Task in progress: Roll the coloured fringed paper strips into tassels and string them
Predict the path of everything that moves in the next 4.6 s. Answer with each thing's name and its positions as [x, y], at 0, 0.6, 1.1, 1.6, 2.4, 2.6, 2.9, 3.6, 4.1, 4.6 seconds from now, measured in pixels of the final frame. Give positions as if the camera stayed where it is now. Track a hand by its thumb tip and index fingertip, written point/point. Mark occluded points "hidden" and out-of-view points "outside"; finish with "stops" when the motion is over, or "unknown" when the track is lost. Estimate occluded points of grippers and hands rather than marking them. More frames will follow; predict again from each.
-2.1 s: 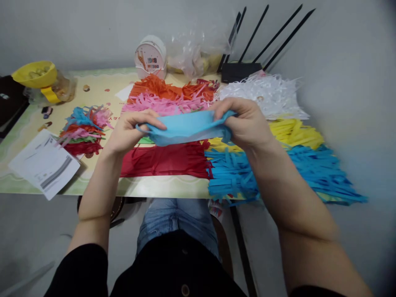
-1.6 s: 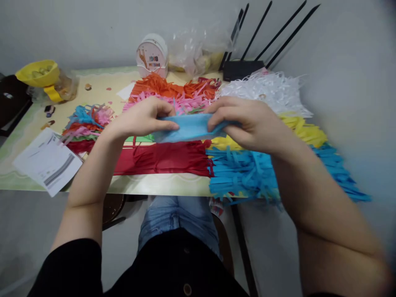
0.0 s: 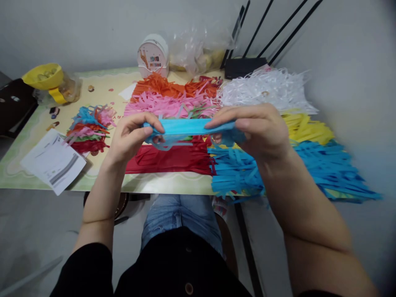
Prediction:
blue fringed paper strip: [186, 128] [185, 128] [184, 128] [184, 132] [183, 133] [181, 138] [189, 136] [188, 120] [196, 102] [170, 107]
left hand: [161, 126]/[158, 134] [171, 131]/[158, 131] [160, 129]/[161, 138] [173, 133]/[165, 136] [162, 138]/[163, 143] [164, 143]/[164, 147] [183, 141]/[182, 143] [183, 120]/[182, 120] [196, 104]/[193, 110] [158, 82]/[157, 86]
right hand: [220, 125]/[209, 131] [202, 129]/[207, 126] [207, 126]/[205, 128] [202, 132]/[203, 133] [204, 136]/[200, 140] [207, 142]/[195, 148] [203, 144]/[193, 150] [188, 124]/[186, 124] [193, 95]/[194, 100] [237, 117]/[234, 120]

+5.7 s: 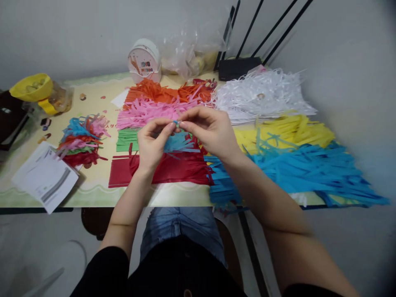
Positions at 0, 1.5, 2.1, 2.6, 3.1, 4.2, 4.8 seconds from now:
blue fringed paper strip: [176, 140] [177, 141] [172, 150] [59, 125] [90, 126] stops
left hand: [179, 124]/[175, 125] [183, 128]/[172, 129] [174, 140]/[171, 144] [52, 117]/[50, 118] unknown
right hand: [175, 125]/[177, 124] [176, 131]/[176, 127] [171, 134]/[175, 132] [245, 103]/[233, 105] [276, 138]/[268, 134] [271, 120]/[263, 117] [266, 122]/[261, 116]

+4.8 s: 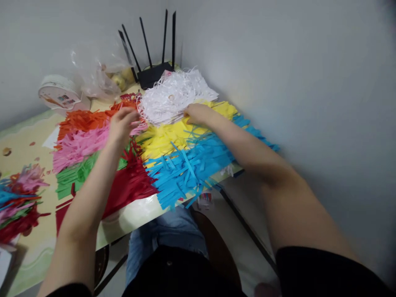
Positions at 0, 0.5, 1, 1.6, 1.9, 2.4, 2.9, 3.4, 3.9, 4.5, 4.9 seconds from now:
left hand: [136, 116]/[137, 117] [141, 143]/[142, 142] [184, 136]/[185, 136] [183, 137]/[184, 138] [182, 137]/[183, 136] [182, 136]/[185, 136] [189, 134]/[184, 136] [183, 135]/[185, 135] [181, 132]/[183, 133] [181, 133]/[183, 134] [181, 133]/[180, 132]
right hand: [187, 122]/[184, 118] [194, 140]/[189, 138] [200, 137]/[198, 136] [192, 137]/[189, 136] [194, 135]/[190, 136] [197, 136]/[193, 136] [196, 136]/[192, 134] [201, 135]/[193, 129] [190, 131]/[188, 131] [192, 133]/[190, 129] [189, 122]/[187, 116]

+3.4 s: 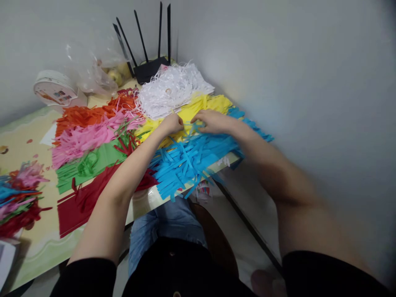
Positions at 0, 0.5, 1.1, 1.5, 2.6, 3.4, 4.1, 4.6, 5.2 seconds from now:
yellow fringed paper strip: hidden [184, 121] [184, 121] [183, 122] [162, 85] [49, 191] [71, 184] [75, 188] [79, 184]
left hand: [180, 128]/[182, 129] [179, 126]/[180, 127] [178, 127]/[181, 127] [178, 126]/[177, 125] [121, 62]/[119, 60] [22, 209]/[22, 200] [27, 197]/[49, 181] [60, 199]/[57, 203] [64, 203]/[65, 200]
right hand: [198, 128]/[191, 123] [187, 124]/[185, 124] [189, 126]/[187, 123] [186, 114]/[184, 109] [187, 131]/[187, 131] [60, 190]/[61, 183] [82, 172]/[76, 171] [99, 180]/[95, 186] [84, 188]/[102, 177]

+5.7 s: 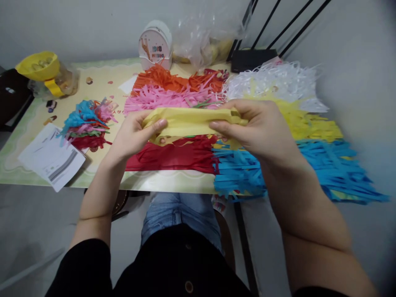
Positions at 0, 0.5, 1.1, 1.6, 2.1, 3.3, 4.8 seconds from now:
yellow fringed paper strip: [188, 122] [192, 121] [190, 135] [189, 134] [188, 133] [186, 141] [182, 139]
left hand: [173, 121]/[165, 127] [171, 122]/[169, 116] [172, 136]/[163, 146] [176, 137]/[164, 137] [168, 135]/[165, 140] [171, 141]/[166, 146] [174, 134]/[177, 132]
right hand: [206, 125]/[216, 128] [213, 125]/[217, 116] [211, 131]/[216, 137] [204, 134]/[209, 134] [209, 132]/[205, 133] [205, 147]/[201, 142] [187, 140]/[181, 140]

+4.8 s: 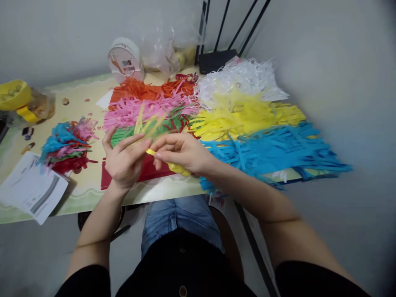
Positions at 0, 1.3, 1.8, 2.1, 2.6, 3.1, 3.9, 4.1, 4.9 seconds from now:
yellow fringed paper strip: [152, 153] [143, 131] [149, 133] [150, 135] [149, 136] [149, 138] [148, 145] [148, 143] [149, 149]
left hand: [146, 149]/[149, 146] [126, 117]/[123, 122] [132, 117]/[129, 122] [133, 118]/[130, 122] [131, 119]/[130, 123] [139, 122]/[139, 124] [145, 131]/[148, 133] [145, 130]/[146, 131] [143, 135]/[147, 133]
right hand: [150, 156]/[151, 155] [211, 118]/[210, 118] [209, 114]/[207, 113] [209, 114]/[207, 110] [210, 118]/[212, 118] [195, 96]/[195, 93] [139, 130]/[148, 129] [140, 130]/[149, 130] [142, 137]/[145, 133]

